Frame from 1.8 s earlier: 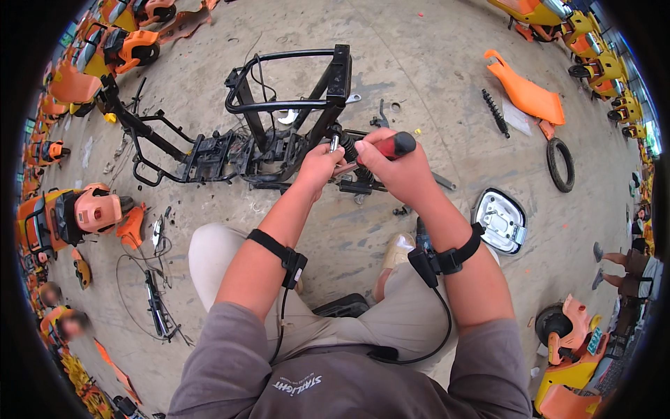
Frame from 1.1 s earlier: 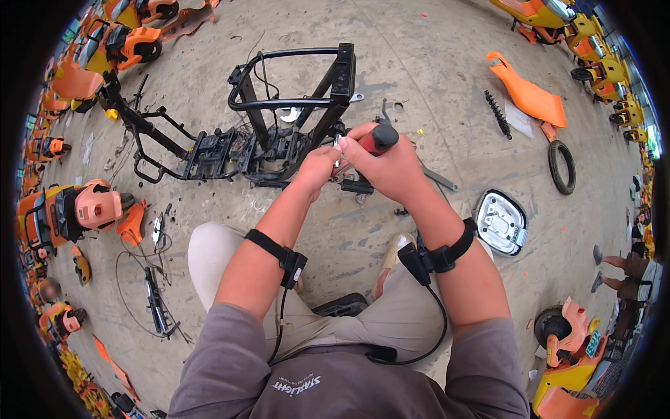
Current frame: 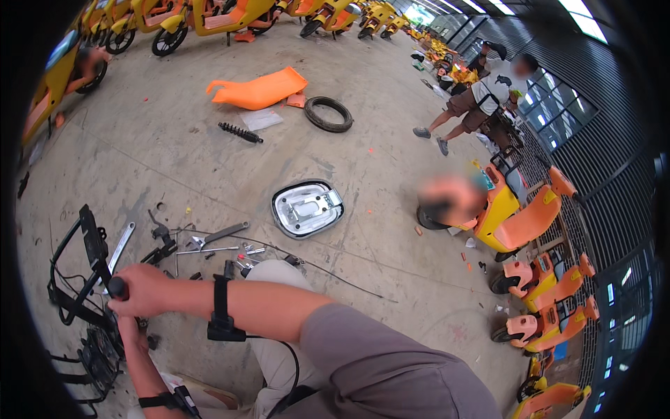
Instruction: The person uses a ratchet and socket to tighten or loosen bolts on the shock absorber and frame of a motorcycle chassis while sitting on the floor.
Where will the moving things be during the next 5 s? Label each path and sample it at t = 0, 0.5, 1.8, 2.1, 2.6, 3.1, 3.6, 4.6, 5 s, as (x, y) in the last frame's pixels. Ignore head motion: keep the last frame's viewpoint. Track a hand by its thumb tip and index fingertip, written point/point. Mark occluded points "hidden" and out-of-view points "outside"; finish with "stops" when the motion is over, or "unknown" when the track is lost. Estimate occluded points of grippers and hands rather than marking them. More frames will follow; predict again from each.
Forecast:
ratchet wrench with red and black handle: (117, 291) (126, 279) (140, 290) (139, 296) (124, 298) (143, 293) (134, 296) (143, 293) (129, 313)
left hand: (127, 294)/(132, 289) (126, 295)/(134, 294) (137, 290)/(145, 296) (137, 289)/(146, 296) (135, 289)/(141, 290) (138, 288)/(145, 293) (136, 290)/(145, 291) (132, 288)/(141, 290) (136, 287)/(142, 283)
right hand: (118, 305)/(129, 297) (122, 297)/(135, 293) (130, 293)/(137, 291) (131, 291)/(132, 282) (112, 310)/(117, 306) (135, 280)/(140, 280) (122, 285)/(126, 285) (134, 278)/(141, 279) (120, 322)/(119, 315)

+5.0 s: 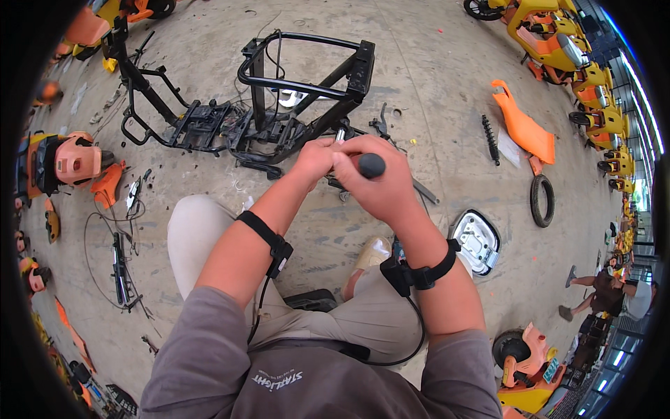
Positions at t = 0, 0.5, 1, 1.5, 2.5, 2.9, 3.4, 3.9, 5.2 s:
ratchet wrench with red and black handle: (359, 166) (368, 170) (366, 170) (365, 165) (377, 158) (388, 153) (371, 151) (402, 168) (382, 157)
left hand: (344, 142)/(349, 145) (345, 142)/(343, 155) (344, 142)/(340, 155) (343, 140)/(345, 149) (329, 150)/(327, 162) (336, 149)/(336, 160) (338, 146)/(342, 156) (353, 147)/(348, 152) (328, 132)/(331, 144)
right hand: (339, 159)/(343, 152) (371, 163)/(375, 163) (366, 163)/(373, 162) (345, 163)/(350, 156) (393, 137)/(386, 148) (410, 129)/(402, 138) (376, 129)/(376, 138) (435, 155)/(417, 168) (405, 136)/(391, 149)

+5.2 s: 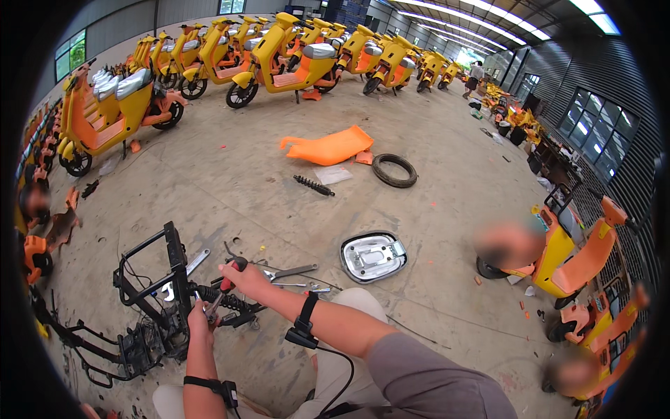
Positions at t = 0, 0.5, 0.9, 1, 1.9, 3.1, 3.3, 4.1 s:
ratchet wrench with red and black handle: (224, 288) (213, 296) (175, 322) (181, 327) (205, 320) (223, 316) (220, 317) (217, 317)
chrome deep socket: (198, 299) (172, 296) (166, 319) (172, 323) (192, 334) (202, 335) stops
left hand: (198, 299)/(207, 304) (180, 299)/(186, 300) (171, 315)/(179, 321) (176, 319)/(186, 322) (184, 324)/(197, 320) (198, 328)/(202, 321) stops
right hand: (221, 266)/(227, 279) (239, 258)/(233, 265) (230, 291)/(241, 290) (224, 309)/(235, 303) (212, 359)/(194, 323) (220, 359)/(203, 347) stops

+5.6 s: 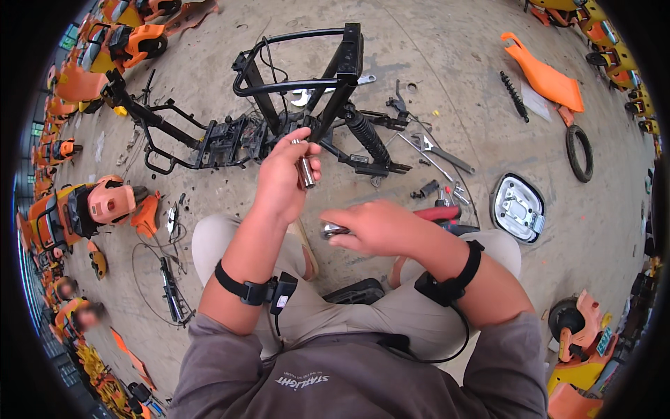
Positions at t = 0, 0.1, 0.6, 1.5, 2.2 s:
ratchet wrench with red and black handle: (406, 218) (408, 227) (373, 220) (366, 219) (376, 158)
chrome deep socket: (304, 166) (309, 165) (322, 166) (307, 174) (316, 154)
left hand: (304, 143)/(308, 132) (310, 142)/(315, 131) (327, 146)/(329, 134) (314, 154)/(319, 139) (323, 140)/(324, 130)
right hand: (340, 243)/(325, 219) (377, 236)/(367, 223) (388, 231)/(388, 229) (359, 229)/(361, 226) (373, 191)/(387, 187)

